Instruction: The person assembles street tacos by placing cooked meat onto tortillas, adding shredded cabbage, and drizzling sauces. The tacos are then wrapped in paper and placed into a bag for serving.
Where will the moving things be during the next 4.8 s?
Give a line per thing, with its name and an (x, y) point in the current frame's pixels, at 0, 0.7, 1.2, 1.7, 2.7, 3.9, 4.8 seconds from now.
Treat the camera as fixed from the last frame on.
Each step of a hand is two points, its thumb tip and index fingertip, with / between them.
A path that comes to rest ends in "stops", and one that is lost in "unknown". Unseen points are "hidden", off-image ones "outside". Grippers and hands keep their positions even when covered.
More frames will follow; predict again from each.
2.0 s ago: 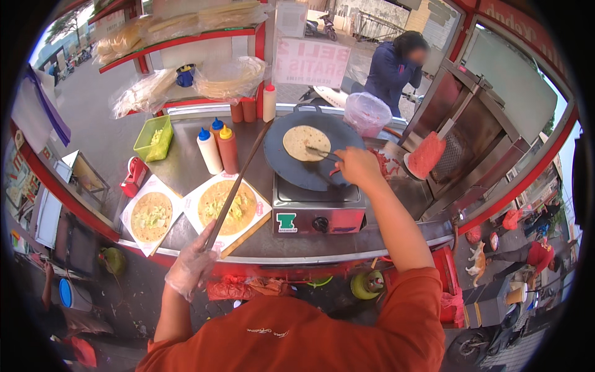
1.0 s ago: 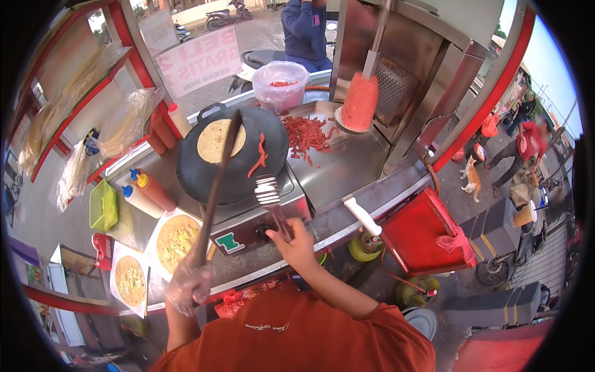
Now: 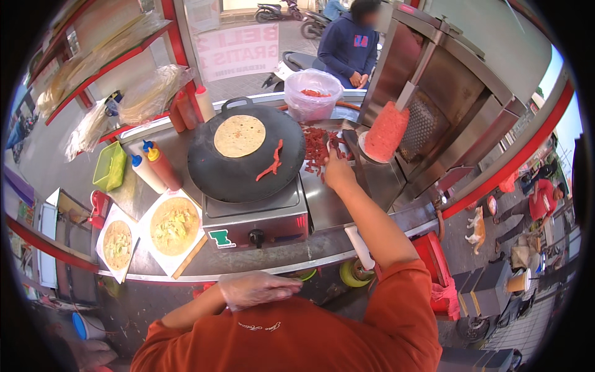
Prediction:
metal tongs: (333, 149) (329, 117) (184, 239) (202, 234) (274, 118) (339, 154) (341, 138)
bunch of sliced red meat: (320, 149) (317, 135) (168, 242) (176, 239) stops
left hand: (289, 295)/(300, 284) (139, 255)/(135, 248) (181, 256)/(157, 221) (176, 230)/(172, 216) (211, 286)/(209, 277) (230, 293)/(235, 289) (227, 291)/(233, 284)
right hand: (329, 161)/(332, 154) (343, 132)/(343, 124) (203, 249)/(191, 231) (213, 256)/(212, 235) (282, 116)/(290, 127) (341, 168)/(345, 160) (345, 153)/(347, 147)

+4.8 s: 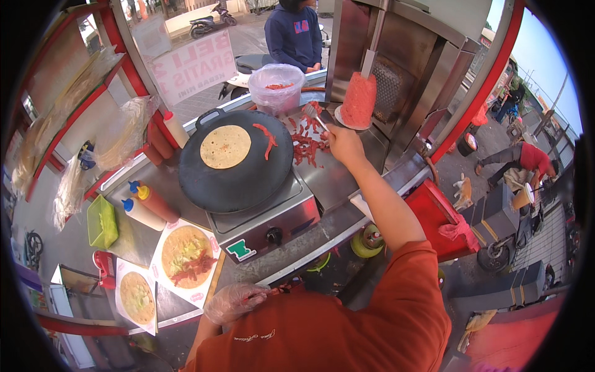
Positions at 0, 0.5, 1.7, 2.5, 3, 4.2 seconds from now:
metal tongs: (318, 119) (251, 139) (146, 304) (158, 304) (137, 315) (279, 134)
bunch of sliced red meat: (307, 136) (228, 145) (140, 310) stops
left hand: (263, 300)/(266, 291) (115, 300)/(131, 300) (137, 312)/(135, 310) (143, 319)/(141, 317) (140, 327)/(137, 322) (183, 291)/(175, 282)
right hand: (326, 132)/(325, 126) (270, 161)/(270, 145) (165, 305)/(153, 293) (173, 312)/(164, 298) (161, 320)/(149, 305) (300, 154)/(295, 142)

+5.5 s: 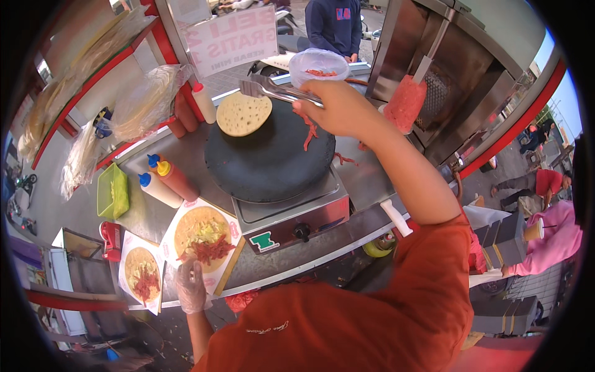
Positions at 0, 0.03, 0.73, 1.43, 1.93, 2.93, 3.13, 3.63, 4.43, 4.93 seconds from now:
metal tongs: (277, 92) (290, 97) (339, 134) (239, 213) (239, 243) (351, 118) (366, 103) (172, 259) (174, 267) (174, 260)
left hand: (198, 265)/(194, 261) (198, 266)/(194, 263) (202, 255)/(200, 253) (199, 266)/(195, 258) (210, 259)/(212, 252) (191, 278)/(187, 273) (164, 298)/(160, 297) (155, 291)/(148, 285) (144, 278)/(143, 274) (144, 270)/(144, 269)
right hand: (297, 105)/(303, 93) (308, 115)/(312, 99) (354, 146)/(359, 143) (266, 229)/(268, 215) (253, 257)/(257, 244) (351, 129)/(351, 125) (369, 112)/(370, 104) (189, 265)/(186, 255) (186, 280)/(185, 268) (186, 270)/(186, 259)

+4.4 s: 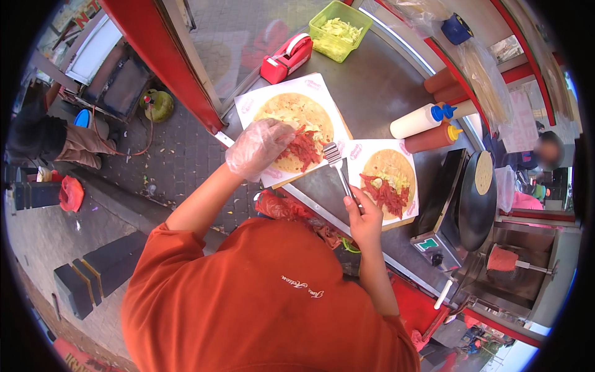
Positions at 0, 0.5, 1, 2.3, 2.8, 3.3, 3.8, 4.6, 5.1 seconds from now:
metal tongs: (340, 173) (337, 162) (415, 195) (470, 217) (491, 242) (379, 217) (463, 222) (487, 205) (460, 275)
small plain tortilla: (483, 172) (483, 172) (483, 172) (483, 172) (483, 172) (483, 172) (483, 172) (483, 187) (463, 266)
left hand: (291, 139)/(290, 132) (298, 131)/(292, 127) (303, 167)/(291, 160) (293, 152)/(292, 134) (337, 184)/(338, 167) (358, 194)/(367, 182) (380, 205)/(385, 194) (318, 262)/(313, 254) (313, 261)/(310, 252)
right hand: (344, 199)/(350, 186) (343, 186)/(348, 175) (406, 227)/(408, 213) (468, 226)/(468, 225) (486, 253)/(489, 252) (379, 242)/(388, 232) (454, 248)/(453, 241) (494, 216)/(488, 222) (463, 287)/(461, 288)

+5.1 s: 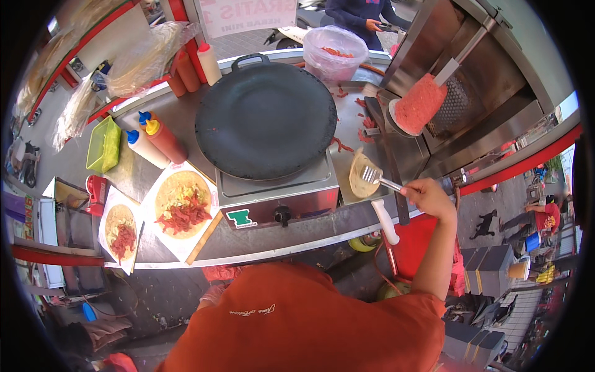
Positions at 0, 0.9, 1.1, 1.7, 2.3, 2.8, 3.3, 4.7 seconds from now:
metal tongs: (384, 181) (397, 133) (357, 123) (162, 226) (387, 135) (364, 162) (364, 162) hidden
white mayonnaise squeeze bottle with blue cap: (148, 150) (148, 150) (148, 150) (148, 150) (148, 150) (148, 150) (147, 146) (202, 173)
left hand: (236, 294)/(235, 287) (221, 292)/(225, 286) (197, 284)/(203, 281) (134, 264)/(142, 269) (128, 246)/(134, 244) (141, 186)/(126, 177) (142, 150)/(125, 135) (161, 290)/(170, 283)
right hand: (404, 189)/(408, 190) (404, 147)/(411, 144) (373, 154)/(379, 147) (166, 240)/(172, 235) (382, 156)/(390, 158) (350, 206)/(342, 190) unknown

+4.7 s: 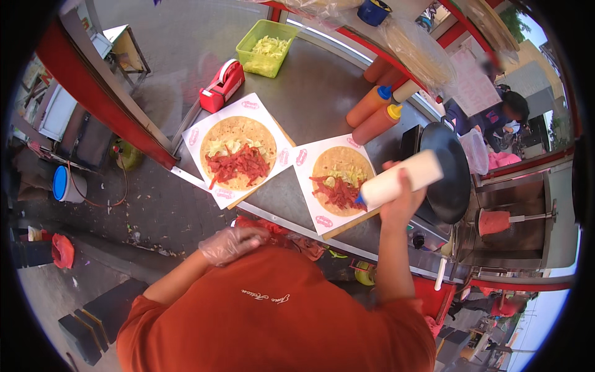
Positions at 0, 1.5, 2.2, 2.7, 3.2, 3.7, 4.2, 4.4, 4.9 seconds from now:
white mayonnaise squeeze bottle with blue cap: (402, 179) (395, 182) (401, 147) (268, 107) (288, 107) (306, 109) (317, 114) (301, 123) (249, 121)
left hand: (258, 247)/(261, 240) (215, 228)/(215, 232) (218, 232)/(216, 234) (195, 247)/(193, 248) (201, 241)/(201, 243) (194, 238)/(193, 240) (197, 239)/(198, 242) (192, 233)/(193, 236) (196, 230)/(197, 229)
right hand: (397, 171)/(405, 161) (404, 166)/(415, 160) (385, 139)/(400, 131) (250, 109)/(266, 92) (269, 104)/(286, 91) (287, 103)/(305, 89) (297, 110)/(312, 98) (287, 114)/(300, 101) (232, 119)/(246, 99)

